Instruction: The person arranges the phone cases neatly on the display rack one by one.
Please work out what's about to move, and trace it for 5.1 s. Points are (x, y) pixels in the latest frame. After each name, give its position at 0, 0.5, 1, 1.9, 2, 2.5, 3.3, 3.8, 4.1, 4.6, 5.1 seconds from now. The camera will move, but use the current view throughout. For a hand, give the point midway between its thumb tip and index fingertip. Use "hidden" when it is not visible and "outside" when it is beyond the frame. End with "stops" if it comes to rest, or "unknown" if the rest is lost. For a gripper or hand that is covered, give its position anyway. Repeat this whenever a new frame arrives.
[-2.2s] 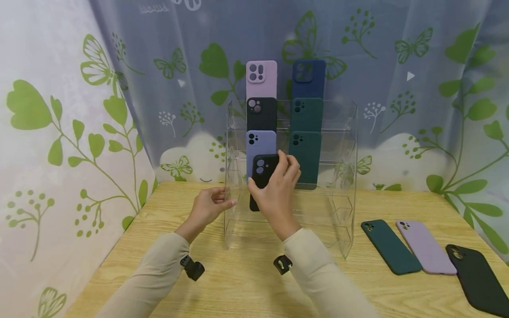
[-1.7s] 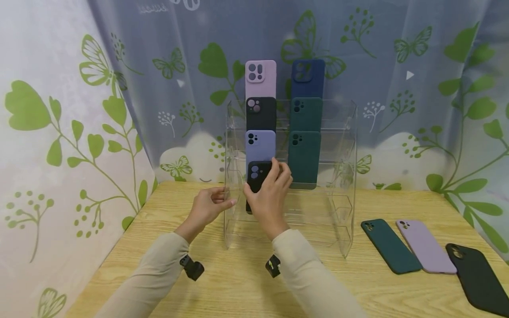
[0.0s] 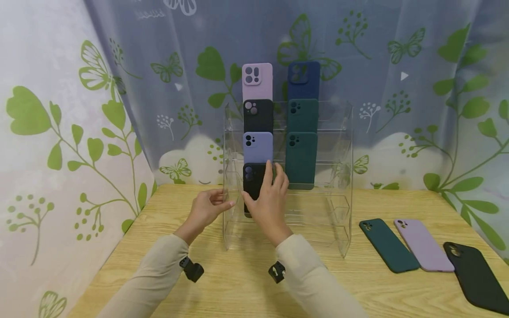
dark teal phone case: (389, 245) (389, 245) (389, 245) (389, 245) (389, 245) (387, 245) (387, 245) (386, 242) (385, 235) (387, 222) (370, 208)
right hand: (256, 175) (269, 183) (297, 197) (369, 214) (371, 216) (364, 222) (367, 223) (368, 219) (368, 212) (371, 195) (357, 182)

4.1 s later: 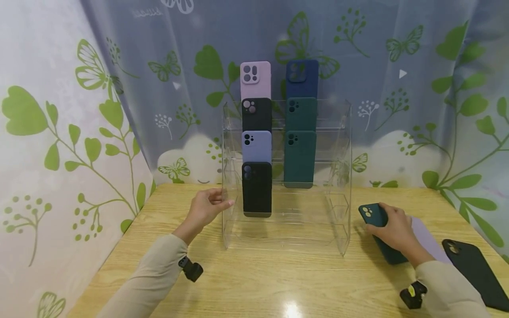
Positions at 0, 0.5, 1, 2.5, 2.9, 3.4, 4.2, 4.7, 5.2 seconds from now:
dark teal phone case: (384, 233) (386, 220) (368, 206) (302, 183) (299, 188) stops
right hand: (367, 210) (370, 194) (356, 181) (300, 164) (295, 171) (294, 172) (296, 173) (314, 177) (353, 184)

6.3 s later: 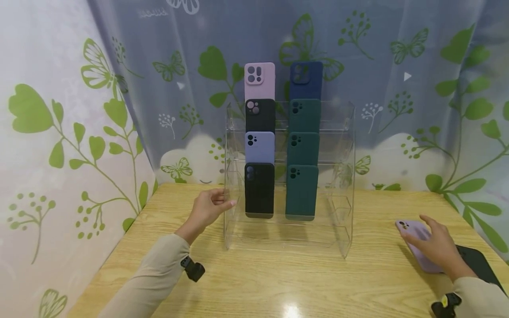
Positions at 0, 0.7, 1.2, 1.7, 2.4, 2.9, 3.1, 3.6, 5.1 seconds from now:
lilac phone case: (425, 246) (416, 247) (415, 247) (412, 245) (402, 234) (387, 223) (379, 220) (341, 215) (261, 217)
right hand: (404, 218) (396, 224) (394, 224) (394, 220) (387, 208) (377, 197) (370, 193) (335, 190) (261, 197)

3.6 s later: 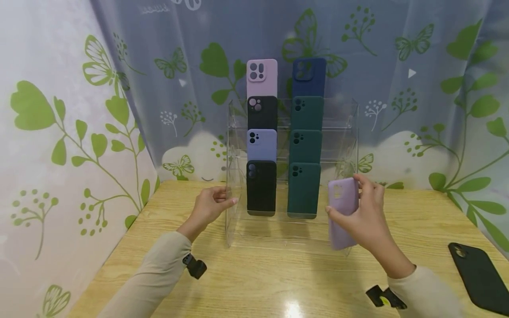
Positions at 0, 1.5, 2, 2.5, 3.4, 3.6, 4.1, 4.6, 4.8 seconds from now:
lilac phone case: (344, 214) (263, 215) (261, 219) stops
right hand: (338, 189) (263, 196) (259, 200) (259, 200) (261, 201) (263, 202) (280, 206) (312, 213) (329, 216)

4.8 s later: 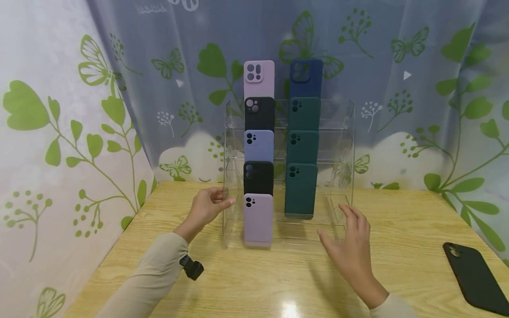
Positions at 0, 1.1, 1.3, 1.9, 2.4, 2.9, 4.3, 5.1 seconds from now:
black phone case: (477, 276) (477, 276) (477, 276) (470, 276) (449, 272) (449, 272) (397, 245) (347, 233)
right hand: (326, 216) (426, 228) (438, 233) (449, 244) (421, 240) (419, 240) (378, 212) (334, 202)

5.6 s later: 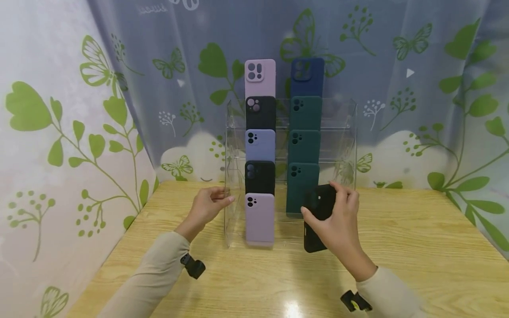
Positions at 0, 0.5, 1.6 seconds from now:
black phone case: (320, 218) (305, 215) (302, 222)
right hand: (314, 193) (301, 193) (297, 199)

